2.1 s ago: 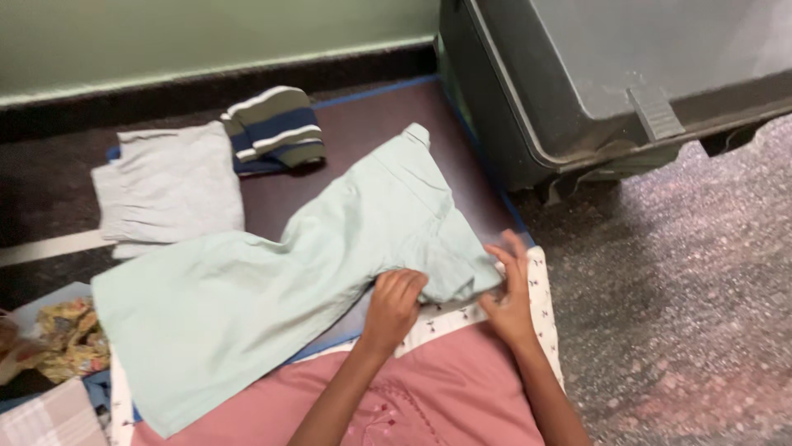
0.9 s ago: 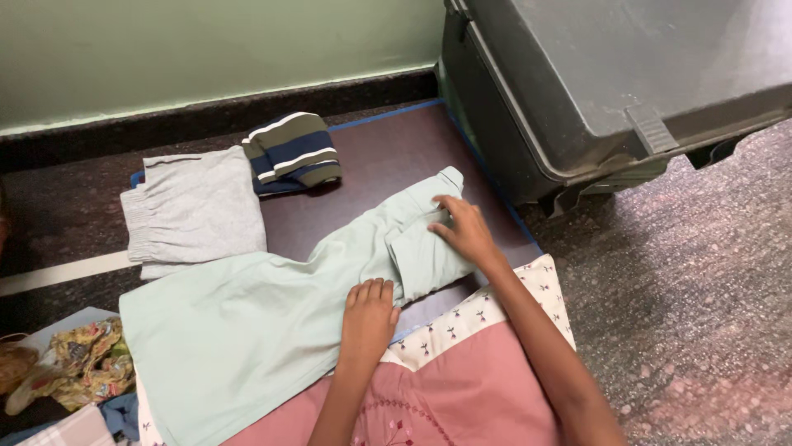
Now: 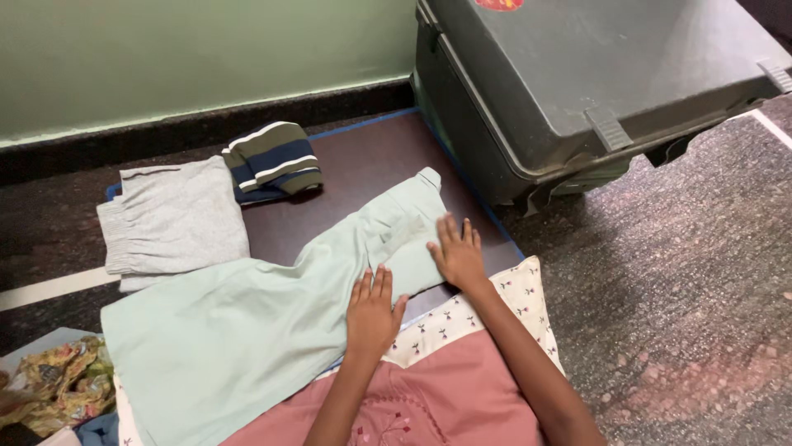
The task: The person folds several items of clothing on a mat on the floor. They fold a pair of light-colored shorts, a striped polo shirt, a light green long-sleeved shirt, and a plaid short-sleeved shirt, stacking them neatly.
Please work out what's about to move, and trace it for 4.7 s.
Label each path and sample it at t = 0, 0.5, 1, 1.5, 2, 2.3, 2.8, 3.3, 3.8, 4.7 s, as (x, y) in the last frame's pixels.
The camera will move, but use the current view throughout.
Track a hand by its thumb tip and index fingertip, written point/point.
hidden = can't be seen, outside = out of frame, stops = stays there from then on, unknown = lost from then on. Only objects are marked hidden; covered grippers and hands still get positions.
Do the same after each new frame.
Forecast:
light green shirt: (278, 307) (305, 297) (339, 303) (336, 301) (334, 295) (292, 306) (249, 338) (266, 319) (285, 315) (375, 294)
left hand: (406, 296)/(388, 271) (414, 262)/(407, 229) (347, 263)/(323, 244) (388, 331)/(381, 298) (350, 319)/(346, 298) (246, 310)/(260, 287) (167, 346)/(139, 335) (268, 336)/(251, 310) (261, 334)/(233, 313) (319, 291)/(331, 266)
right hand: (430, 246)/(446, 218) (448, 261)/(454, 241) (485, 268)/(491, 236) (489, 271)/(494, 242) (488, 252)/(490, 217) (315, 328)/(286, 297) (277, 354)/(270, 319) (318, 321)/(323, 286) (355, 296)/(363, 267) (381, 301)/(390, 263)

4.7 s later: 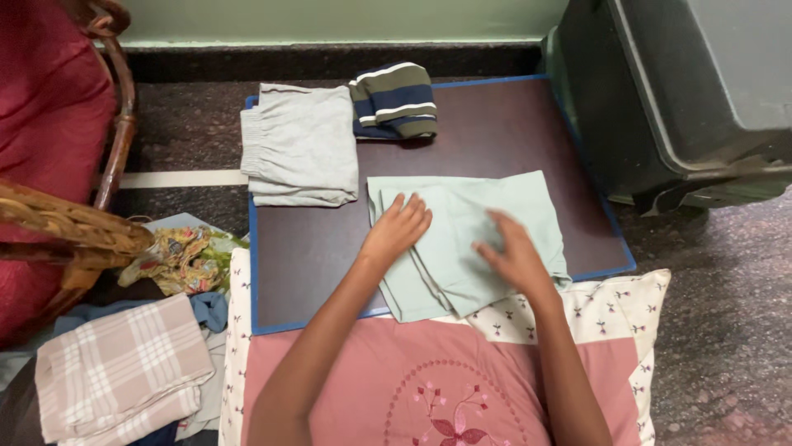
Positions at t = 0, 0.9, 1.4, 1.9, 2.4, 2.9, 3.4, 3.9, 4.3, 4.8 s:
light green shirt: (468, 242) (478, 215) (461, 222) (450, 222) (442, 214) (441, 214) (439, 226) (443, 222) (407, 230) (400, 214)
left hand: (412, 227)/(428, 206) (418, 184)/(429, 167) (386, 204)/(396, 178) (430, 248)/(425, 218) (420, 240)/(413, 212) (418, 240)/(412, 213) (434, 240)/(417, 210) (426, 240)/(407, 214) (374, 218)/(390, 211) (393, 228)/(382, 194)
right hand: (475, 249)/(492, 214) (448, 294)/(445, 241) (420, 287)/(422, 253) (506, 282)/(507, 238) (509, 258)/(515, 226) (538, 260)/(550, 217) (463, 236)/(477, 209) (504, 217)/(513, 197) (395, 233)/(391, 202) (394, 268)/(400, 236)

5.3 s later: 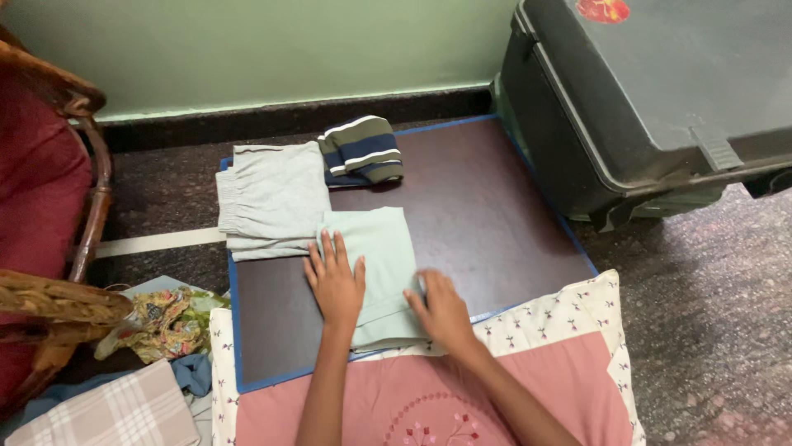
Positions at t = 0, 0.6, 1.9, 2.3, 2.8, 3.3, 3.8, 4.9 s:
light green shirt: (374, 273) (451, 214) (437, 160) (434, 156) (287, 194) (284, 193) (292, 192) (292, 192)
olive and navy striped polo shirt: (361, 151) (361, 151) (361, 151) (361, 151) (361, 151) (351, 143) (372, 110) (280, 141)
left hand: (360, 256)/(334, 230) (428, 217)/(411, 186) (412, 235)/(407, 216) (384, 208)/(370, 190) (223, 218)/(227, 211) (269, 226)/(256, 220) (246, 268)/(213, 261) (243, 265)/(232, 258)
right hand: (402, 301)/(414, 280) (480, 216)/(488, 195) (454, 158)/(460, 157) (442, 154)/(452, 126) (313, 182)/(328, 158) (367, 138)/(394, 120) (414, 110)/(406, 109) (464, 213)/(481, 184)

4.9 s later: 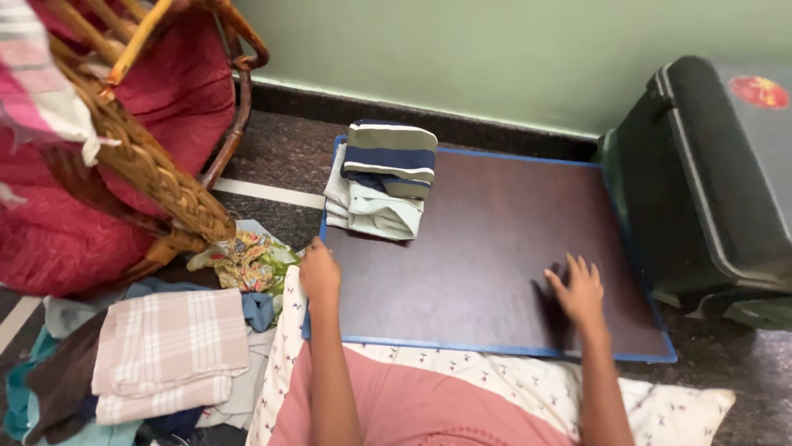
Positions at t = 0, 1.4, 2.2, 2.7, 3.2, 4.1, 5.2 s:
pink plaid short-sleeved shirt: (170, 351) (184, 351) (211, 340) (464, 335) (349, 328) (493, 305) (552, 317)
left hand: (327, 252)/(319, 243) (134, 294)/(121, 305) (196, 287)/(190, 293) (336, 368)/(306, 250) unknown
right hand: (542, 271)/(566, 249) (543, 297)/(564, 280) (443, 348)/(441, 310) (587, 271)/(580, 275) (473, 360)/(479, 308) (575, 303)/(583, 293) (673, 263)/(674, 250)

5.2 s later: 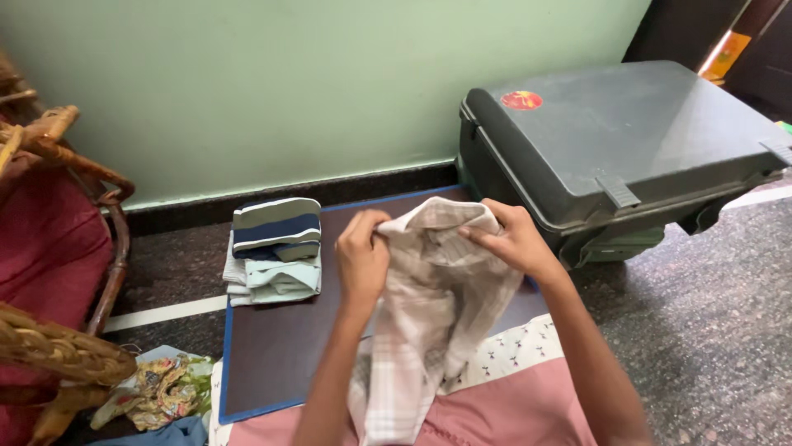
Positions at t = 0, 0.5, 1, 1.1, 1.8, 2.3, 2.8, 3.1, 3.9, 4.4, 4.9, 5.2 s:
pink plaid short-sleeved shirt: (423, 304) (368, 358) (353, 345) (356, 308) (506, 282) (407, 274) (406, 322) (404, 330) (393, 330) (399, 342) (410, 333) (405, 316)
left hand: (384, 232)/(390, 215) (439, 240)/(410, 212) (427, 215)/(414, 221) (379, 181)/(354, 186) (273, 261)/(244, 215) (316, 195)/(287, 199) (356, 265)/(349, 250) (408, 343)/(407, 299) (400, 314)/(410, 304) (384, 298)/(382, 295) (408, 221)/(405, 231) (396, 206)/(392, 210)
right hand: (463, 227)/(464, 218) (422, 248)/(424, 216) (387, 218)/(391, 214) (414, 204)/(413, 200) (632, 75)/(632, 57) (465, 140)/(465, 137) (454, 238)/(460, 224) (487, 279)/(496, 265) (528, 256)/(540, 253) (559, 268)/(571, 263) (545, 276)/(574, 269) (531, 265)/(564, 255)

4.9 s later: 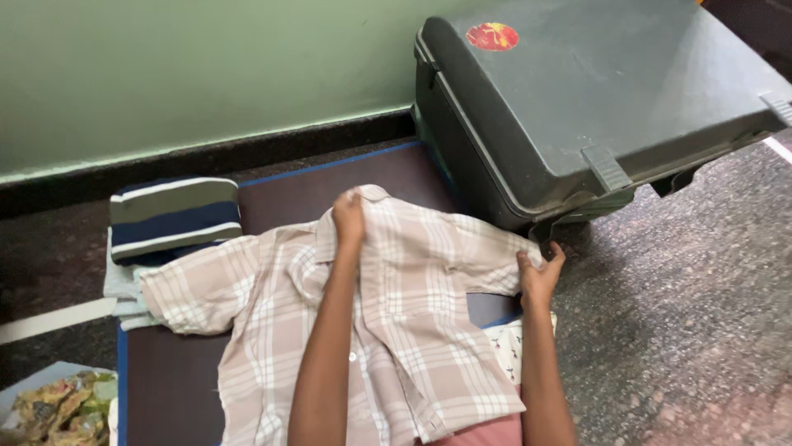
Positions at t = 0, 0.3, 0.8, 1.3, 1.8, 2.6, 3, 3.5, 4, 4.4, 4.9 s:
pink plaid short-sleeved shirt: (369, 322) (361, 309) (359, 317) (364, 321) (356, 320) (363, 274) (344, 263) (337, 278) (362, 306) (377, 328) (362, 335)
left hand: (362, 191)/(359, 202) (345, 174)/(341, 178) (439, 260)/(427, 240) (402, 252)/(403, 231) (429, 252)/(430, 229) (391, 184)/(381, 165) (378, 221)/(376, 196) (305, 411)/(296, 378) outside/(263, 445) outside outside
right hand: (518, 252)/(549, 242) (504, 244)/(540, 232) (474, 249)/(488, 223) (435, 273)/(439, 247) (425, 284)/(441, 251) (504, 312)/(490, 284) (472, 323)/(484, 289) (460, 308)/(468, 277) (537, 327)/(534, 302) (560, 368)/(564, 339) (511, 429)/(499, 403)

